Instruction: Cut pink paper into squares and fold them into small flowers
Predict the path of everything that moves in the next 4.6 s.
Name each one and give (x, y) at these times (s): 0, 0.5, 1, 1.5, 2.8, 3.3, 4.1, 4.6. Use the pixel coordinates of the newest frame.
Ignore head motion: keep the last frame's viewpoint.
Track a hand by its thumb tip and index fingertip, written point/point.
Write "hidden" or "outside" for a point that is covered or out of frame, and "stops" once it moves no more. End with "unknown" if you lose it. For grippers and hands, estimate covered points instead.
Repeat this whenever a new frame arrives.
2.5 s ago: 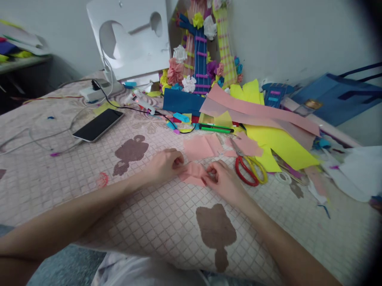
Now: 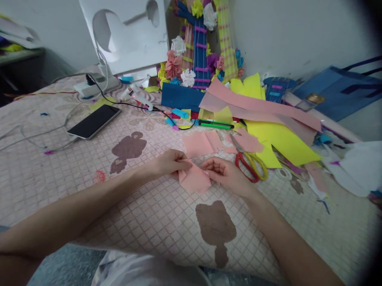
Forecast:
pink paper square: (195, 177) (192, 174) (195, 173) (192, 167) stops
left hand: (193, 167)/(185, 168) (192, 162)/(182, 165) (188, 168)/(190, 161) (185, 165)/(186, 158) (181, 174)/(181, 174) (181, 170)/(185, 171) (183, 169)/(184, 170) (184, 166)/(182, 169)
right hand: (204, 172)/(202, 169) (207, 166)/(203, 164) (206, 170)/(204, 166) (205, 183)/(204, 178) (203, 176)/(197, 175) (200, 178)/(197, 174) (200, 175)/(199, 176) (198, 171)/(201, 175)

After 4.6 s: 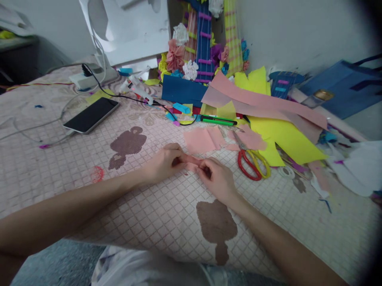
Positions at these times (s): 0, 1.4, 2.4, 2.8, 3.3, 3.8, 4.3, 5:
left hand: (185, 163)/(183, 166) (188, 164)/(190, 165) (189, 173)/(192, 164) (185, 169)/(190, 167) (185, 167)/(189, 165) (182, 154)/(183, 157) (182, 155)/(179, 157) (182, 154)/(185, 150)
right hand: (199, 168)/(202, 173) (198, 168)/(198, 167) (201, 172)/(195, 169) (202, 173)/(196, 170) (203, 172)/(197, 169) (206, 160)/(206, 164) (204, 159)/(205, 162) (201, 160)/(204, 161)

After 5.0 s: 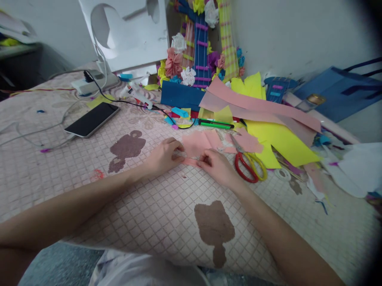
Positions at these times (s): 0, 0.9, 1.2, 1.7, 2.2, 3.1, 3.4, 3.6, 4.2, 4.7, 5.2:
pink paper square: (190, 160) (189, 162) (191, 162) (193, 161) (194, 164) (195, 157) (201, 161) (198, 161) (243, 142) (240, 147) (237, 148)
scissors with red and yellow handles: (245, 160) (245, 160) (245, 160) (245, 160) (245, 160) (245, 160) (245, 160) (245, 160) (245, 162) (274, 152) (244, 162)
left hand: (181, 157)/(183, 153) (190, 166)/(188, 166) (189, 160)/(188, 161) (187, 157)/(186, 158) (190, 162)/(190, 162) (182, 146)/(183, 147) (196, 159)/(197, 160) (191, 158)/(191, 162) (237, 143)/(237, 146) (233, 147)/(233, 147) (235, 149)/(232, 141)
right hand: (199, 163)/(202, 164) (193, 167)/(194, 170) (195, 164)/(197, 168) (197, 165)/(202, 170) (195, 165)/(197, 169) (204, 161)/(205, 165) (205, 164)/(204, 166) (208, 162)/(206, 164) (247, 167)/(249, 155) (272, 163)/(281, 154) (248, 170)/(250, 160)

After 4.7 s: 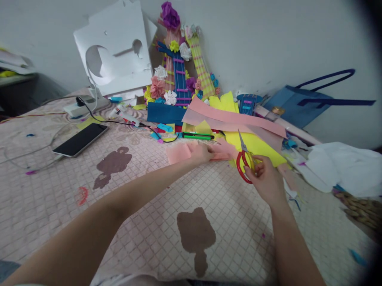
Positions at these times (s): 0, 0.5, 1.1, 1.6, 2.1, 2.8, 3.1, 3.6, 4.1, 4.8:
pink paper square: (220, 155) (217, 156) (214, 157) stops
pink paper square: (178, 153) (178, 153) (180, 156) (176, 155) (177, 176) (177, 177) stops
scissors with red and yellow handles: (246, 157) (224, 169) stops
left hand: (214, 155)/(214, 156) (215, 157)/(213, 151) (164, 159)/(170, 157) (161, 163)/(167, 154) (165, 181)/(168, 183) (166, 181)/(167, 182) (169, 181)/(167, 183) (166, 186)/(167, 187) (171, 187)/(168, 188) (171, 184)/(170, 186)
right hand: (246, 168)/(253, 159) (228, 176)/(230, 167) (200, 171)/(195, 167) (179, 168)/(174, 167) (185, 192)/(180, 183) (187, 185)/(185, 187) (183, 185)/(184, 187) (185, 190)/(184, 191) (183, 186)/(182, 189) (179, 187)/(182, 188)

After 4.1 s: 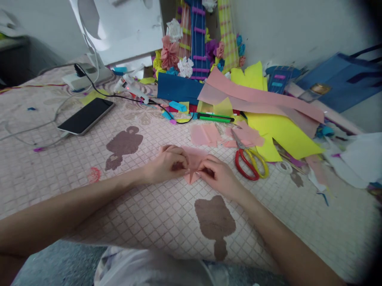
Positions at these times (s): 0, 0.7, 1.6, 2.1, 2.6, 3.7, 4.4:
left hand: (188, 172)/(184, 173) (187, 169)/(186, 171) (188, 169)/(186, 171) (188, 170)/(186, 171) (188, 170)/(185, 171) (189, 171)/(188, 170) (193, 181)/(188, 171)

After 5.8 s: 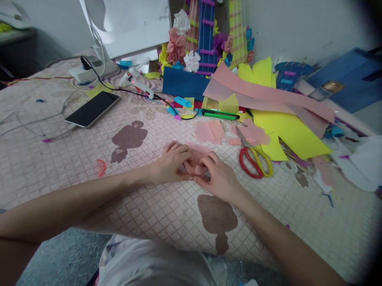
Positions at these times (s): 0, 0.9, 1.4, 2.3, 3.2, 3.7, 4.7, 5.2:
pink paper square: (198, 160) (193, 158) (198, 156) (200, 155) (199, 157) (197, 160) (199, 149) (198, 161)
left hand: (195, 179)/(190, 167) (181, 151)/(186, 150) (198, 174)/(200, 175) (195, 176)/(203, 173) (194, 171)/(200, 164) (182, 148)/(183, 143) (195, 148)/(192, 133) (189, 166)/(190, 160)
right hand: (196, 177)/(201, 169) (193, 173)/(199, 166) (200, 173)/(200, 165) (213, 153)/(212, 150) (196, 174)/(202, 165) (209, 159)/(212, 158) (213, 147)/(217, 150) (216, 153)/(216, 144)

